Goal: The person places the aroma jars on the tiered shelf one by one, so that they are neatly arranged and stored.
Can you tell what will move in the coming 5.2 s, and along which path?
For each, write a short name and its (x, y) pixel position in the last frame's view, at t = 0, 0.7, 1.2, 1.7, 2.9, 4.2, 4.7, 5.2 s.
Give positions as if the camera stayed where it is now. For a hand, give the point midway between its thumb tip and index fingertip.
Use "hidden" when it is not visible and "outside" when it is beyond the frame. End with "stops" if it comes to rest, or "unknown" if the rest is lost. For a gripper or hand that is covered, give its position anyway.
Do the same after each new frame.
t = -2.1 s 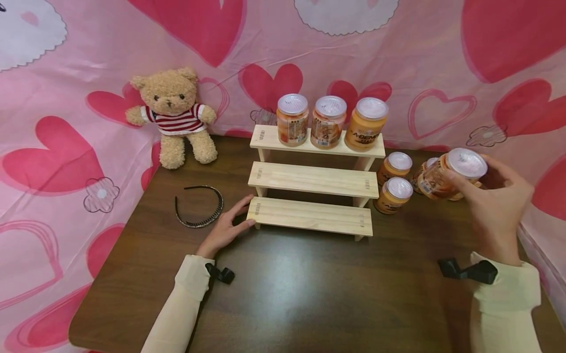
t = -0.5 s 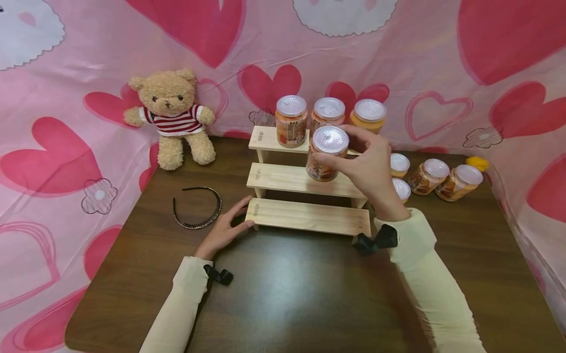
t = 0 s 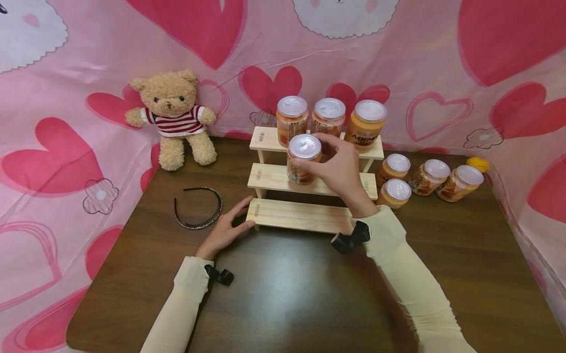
orange aroma jar with white lid: (303, 160) (289, 165) stops
right hand: (302, 148) (285, 154) (285, 156) (287, 156) (386, 168) (401, 192) (399, 191) (406, 190)

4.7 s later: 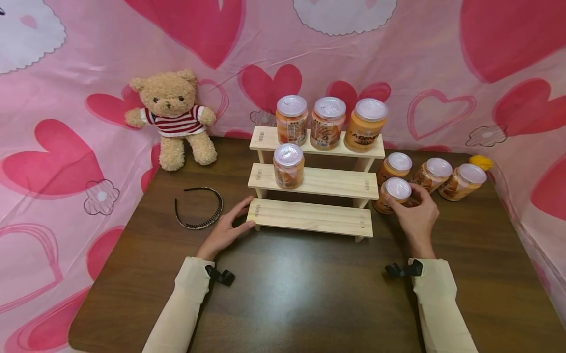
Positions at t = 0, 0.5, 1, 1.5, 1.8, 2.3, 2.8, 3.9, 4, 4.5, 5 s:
yellow-orange aroma jar with white lid: (394, 195) (398, 196) (410, 188) (414, 179) (405, 174) (377, 165) (349, 164) (326, 169) stops
right hand: (401, 190) (407, 189) (420, 179) (425, 168) (415, 163) (384, 154) (353, 152) (328, 159) (327, 159) (334, 158) (371, 155)

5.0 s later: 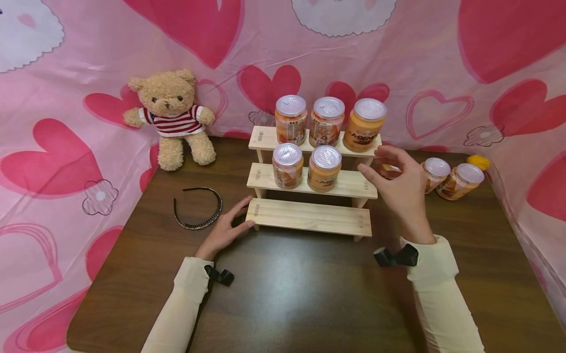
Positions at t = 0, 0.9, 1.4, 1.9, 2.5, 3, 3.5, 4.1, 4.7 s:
orange aroma jar with white lid: (460, 181) (460, 181) (460, 181) (458, 181) (459, 180) (459, 179) (458, 181) (463, 182) (474, 179)
right hand: (370, 155) (458, 153) (482, 158) (478, 170) (471, 170) (469, 169) (471, 169) (477, 172) (487, 168)

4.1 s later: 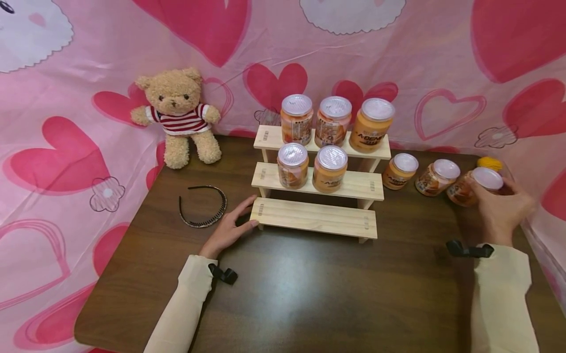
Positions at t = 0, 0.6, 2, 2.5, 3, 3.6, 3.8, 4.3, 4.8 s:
orange aroma jar with white lid: (475, 186) (486, 183) (467, 165) (431, 168) (392, 170) (370, 171) stops
right hand: (488, 174) (499, 171) (480, 157) (442, 156) (402, 158) (377, 159) (374, 160) (372, 160) (388, 155)

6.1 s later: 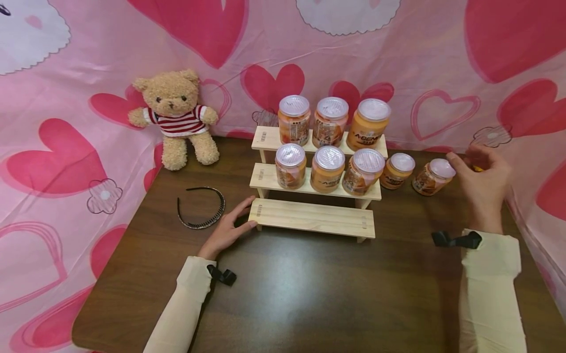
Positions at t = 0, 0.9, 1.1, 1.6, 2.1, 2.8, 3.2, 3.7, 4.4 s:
orange aroma jar with white lid: (433, 176) (434, 177) (434, 177) (434, 177) (435, 179) (445, 180) (456, 178) (463, 176) (466, 180)
right hand: (463, 150) (448, 165) (446, 167) (446, 165) (448, 167) (462, 167) (467, 167) (478, 164) (482, 170)

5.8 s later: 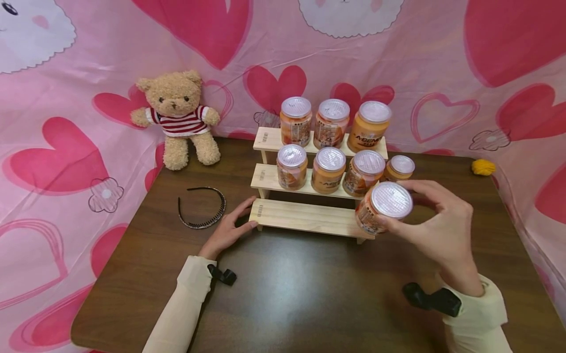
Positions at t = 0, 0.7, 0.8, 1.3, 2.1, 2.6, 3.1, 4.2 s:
orange aroma jar with white lid: (384, 208) (337, 212) (333, 212) (314, 211) (303, 209) stops
right hand: (390, 201) (339, 207) (334, 207) (313, 207) (301, 204) (302, 205) (329, 201) (431, 158)

